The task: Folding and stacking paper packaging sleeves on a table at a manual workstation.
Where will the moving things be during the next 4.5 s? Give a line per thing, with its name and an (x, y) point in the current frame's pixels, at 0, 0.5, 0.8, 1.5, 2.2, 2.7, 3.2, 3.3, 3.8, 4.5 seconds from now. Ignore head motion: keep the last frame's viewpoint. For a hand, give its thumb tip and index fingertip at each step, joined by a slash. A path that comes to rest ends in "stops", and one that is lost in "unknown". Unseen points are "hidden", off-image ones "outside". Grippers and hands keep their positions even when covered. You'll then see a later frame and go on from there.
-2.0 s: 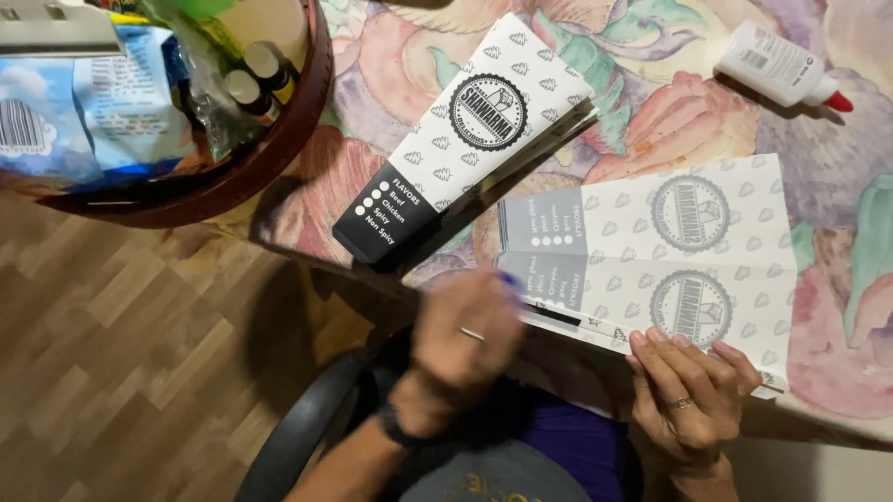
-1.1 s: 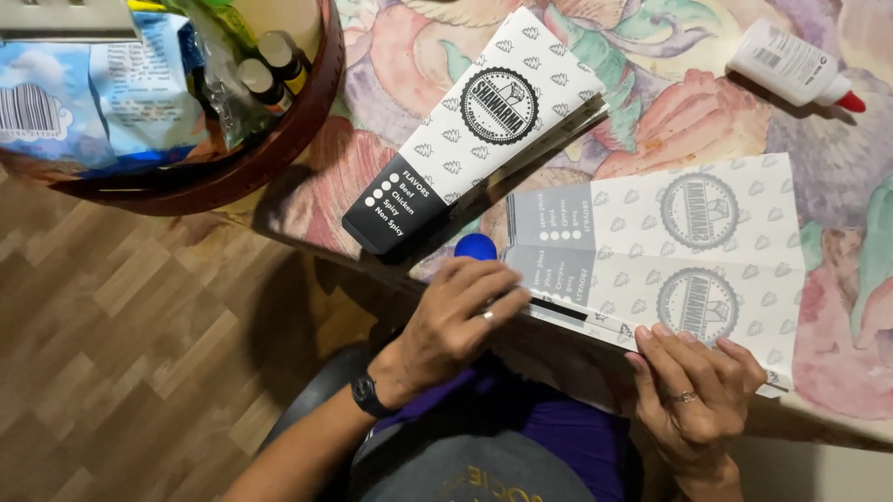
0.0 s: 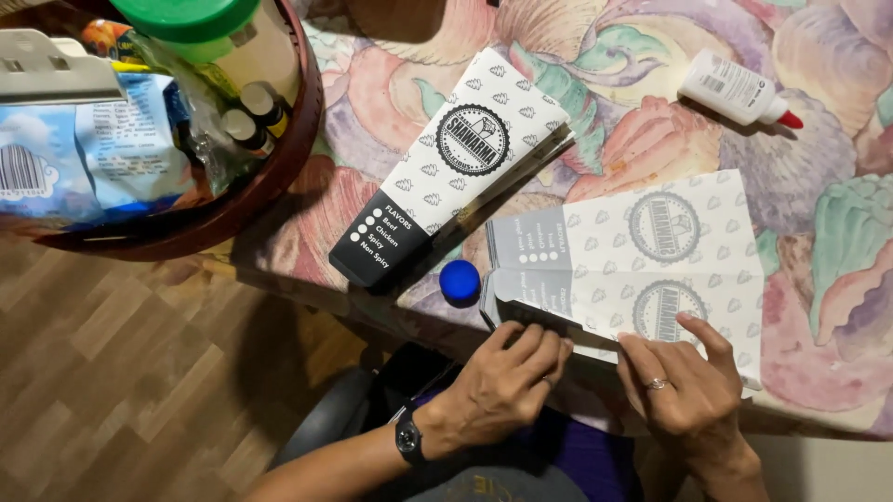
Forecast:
printed shawarma paper sleeve: (628, 279) (739, 217) (639, 251) (626, 274) (632, 283) (638, 281) (633, 282) stops
left hand: (569, 355)/(564, 348) (555, 349)/(562, 338) (578, 353)/(574, 326) (591, 355)/(573, 300) (591, 342)/(577, 299) (540, 276)/(542, 271) (542, 268)/(535, 273) (545, 267)/(535, 276) (539, 271)/(548, 270) (547, 287)/(542, 291)
right hand: (621, 343)/(623, 336) (749, 383)/(737, 384) (608, 312)/(607, 317) (628, 190)/(630, 190) (590, 306)/(594, 303) (592, 305)/(591, 302) (665, 351)/(662, 341) (675, 357)/(673, 345) (682, 360)/(681, 349) (682, 358)/(681, 349)

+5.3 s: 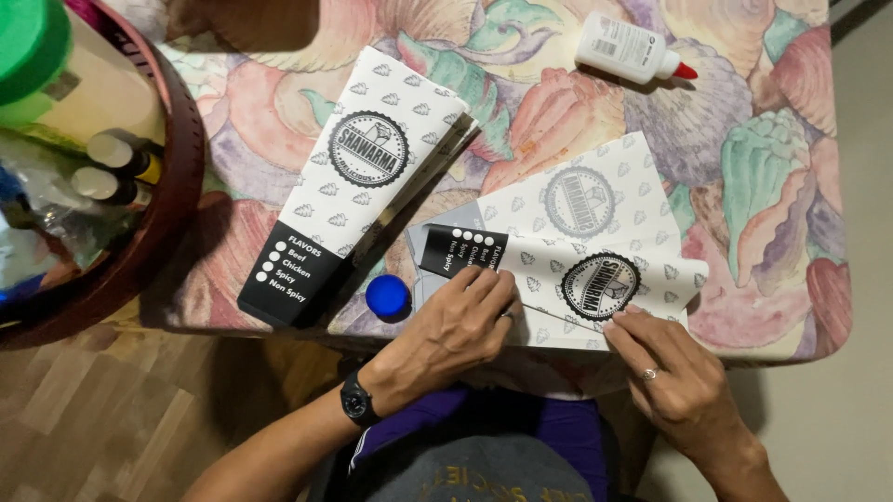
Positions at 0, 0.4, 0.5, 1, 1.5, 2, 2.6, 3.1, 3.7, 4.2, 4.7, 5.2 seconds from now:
blue bottle cap: (386, 296) (386, 296) (386, 296) (386, 296) (455, 296) (411, 236) (611, 257) hidden hidden (742, 286) (745, 300) (741, 294)
printed shawarma paper sleeve: (561, 276) (559, 283) (562, 284) (571, 278) (547, 279) (554, 282) (553, 291) (557, 292) (563, 310) (555, 296) (567, 280) (328, 190)
left hand: (507, 299)/(501, 306) (510, 327)/(522, 303) (519, 343)/(534, 304) (520, 341)/(537, 322) (531, 357)/(543, 347) (525, 352)/(553, 337) (511, 340)/(552, 323) (509, 350)/(555, 322) (509, 371)/(556, 337) (521, 337)/(555, 314) (535, 282)/(571, 289) (359, 274)/(288, 216)
right hand: (634, 347)/(609, 328) (616, 363)/(610, 338) (607, 365)/(612, 341) (466, 339)/(453, 303) (462, 318)/(437, 280) (426, 263)/(408, 243) (614, 296)/(599, 264) (626, 296)/(619, 284) (449, 279)/(435, 259) (726, 287)/(742, 273) (728, 295)/(745, 279) (724, 290)/(740, 273)

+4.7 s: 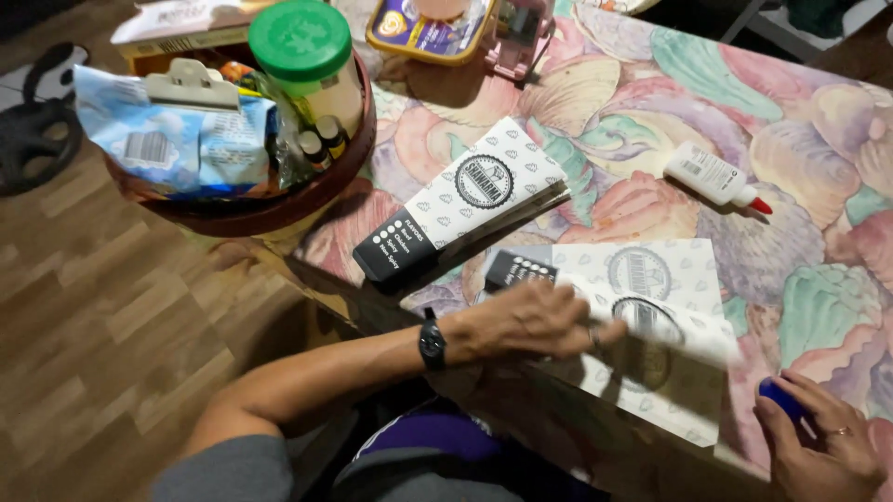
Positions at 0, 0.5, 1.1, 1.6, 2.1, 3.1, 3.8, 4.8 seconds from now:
printed shawarma paper sleeve: (614, 307) (451, 189) (456, 190) (454, 192) (453, 188) hidden hidden hidden
stack of folded shawarma sleeves: (460, 202) (469, 203) (474, 202) (471, 203) (469, 199) (420, 268) (407, 291) (422, 301)
left hand: (586, 302)/(615, 314) (449, 254)/(414, 200) (437, 267)/(438, 192) (446, 271)/(426, 194) (440, 265)/(425, 173) (404, 386)/(383, 322) (400, 408)/(395, 353) (412, 411)/(396, 349)
right hand: (763, 388)/(782, 376) (762, 390)/(780, 376) (763, 396)/(780, 382) (761, 397)/(780, 382) (762, 396)/(781, 382) (579, 411)/(586, 389) (419, 352)/(441, 312) (441, 350)/(444, 334)

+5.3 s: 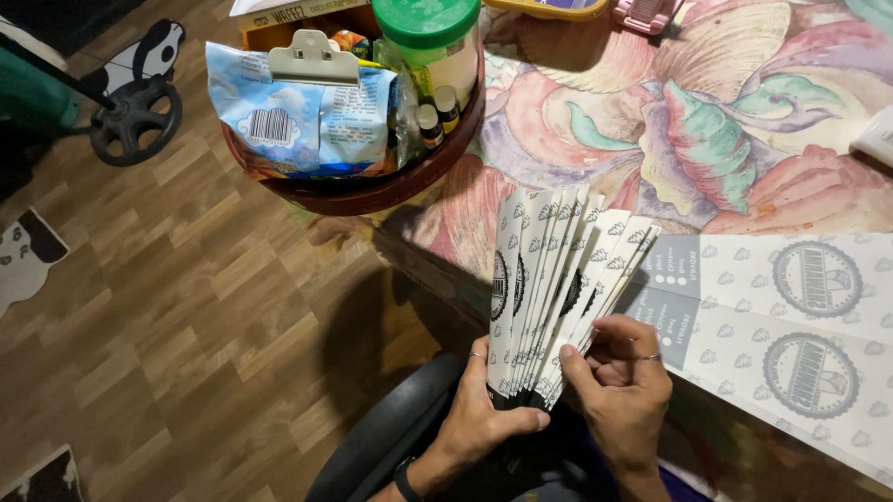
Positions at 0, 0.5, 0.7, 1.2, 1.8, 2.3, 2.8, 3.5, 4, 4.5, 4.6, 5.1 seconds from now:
stack of folded shawarma sleeves: (551, 296) (553, 298) (553, 298) (556, 298) (572, 248) (603, 135) (602, 144) (605, 151) stops
left hand: (544, 414)/(514, 341) (546, 416)/(514, 340) (549, 418)/(514, 338) (552, 419)/(514, 337) (537, 369)/(487, 273) (548, 209)/(541, 144) (560, 221)/(531, 143) (617, 342)/(637, 277) (637, 347)/(628, 300) (643, 343)/(631, 299) stops
right hand: (565, 347)/(590, 329) (550, 349)/(565, 332) (558, 350)/(573, 326) (549, 350)/(566, 334) (567, 335)/(644, 282) (601, 431)/(621, 374) (837, 474)/(886, 443) (849, 472)/outside (806, 432)/(829, 403) (760, 401)/(768, 385) (761, 402)/(766, 384) (771, 399)/(765, 383)

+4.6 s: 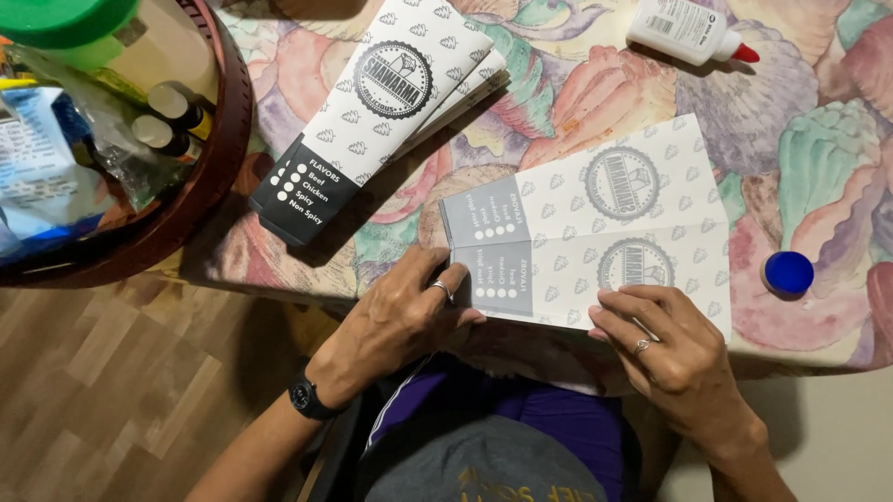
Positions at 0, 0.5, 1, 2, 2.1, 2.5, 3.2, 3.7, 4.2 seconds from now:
left hand: (482, 312)/(458, 271) (482, 313)/(457, 271) (486, 312)/(456, 274) (483, 310)/(459, 274) (481, 309)/(459, 276) (483, 307)/(460, 275) (518, 308)/(509, 304) (515, 295)/(502, 297) (475, 303)/(474, 296)
right hand: (597, 327)/(595, 311) (605, 321)/(595, 309) (599, 315)/(601, 313) (599, 314)/(601, 314) (599, 314)/(600, 314) (597, 318)/(602, 318) (603, 312)/(607, 315) (553, 316)/(563, 308) (549, 309)/(552, 310)

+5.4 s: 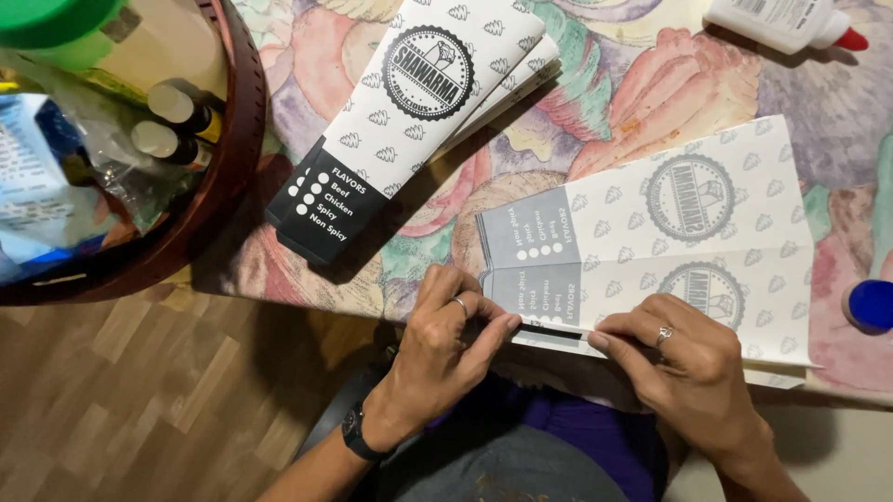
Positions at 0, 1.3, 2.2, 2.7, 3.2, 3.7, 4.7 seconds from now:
blue bottle cap: (872, 304) (872, 304) (872, 304) (872, 304) (872, 304) (880, 301) (793, 371)
left hand: (518, 315)/(495, 319) (540, 368)/(563, 330) (545, 357)/(619, 335) (534, 348)/(634, 340) (527, 339)/(637, 343) (521, 348)/(630, 344) (549, 360)/(626, 341)
right hand: (594, 332)/(601, 331) (655, 344)/(666, 349) (682, 350)/(698, 352) (681, 346)/(694, 340) (712, 349)/(739, 349) (847, 310)/outside (760, 384)/(779, 370)

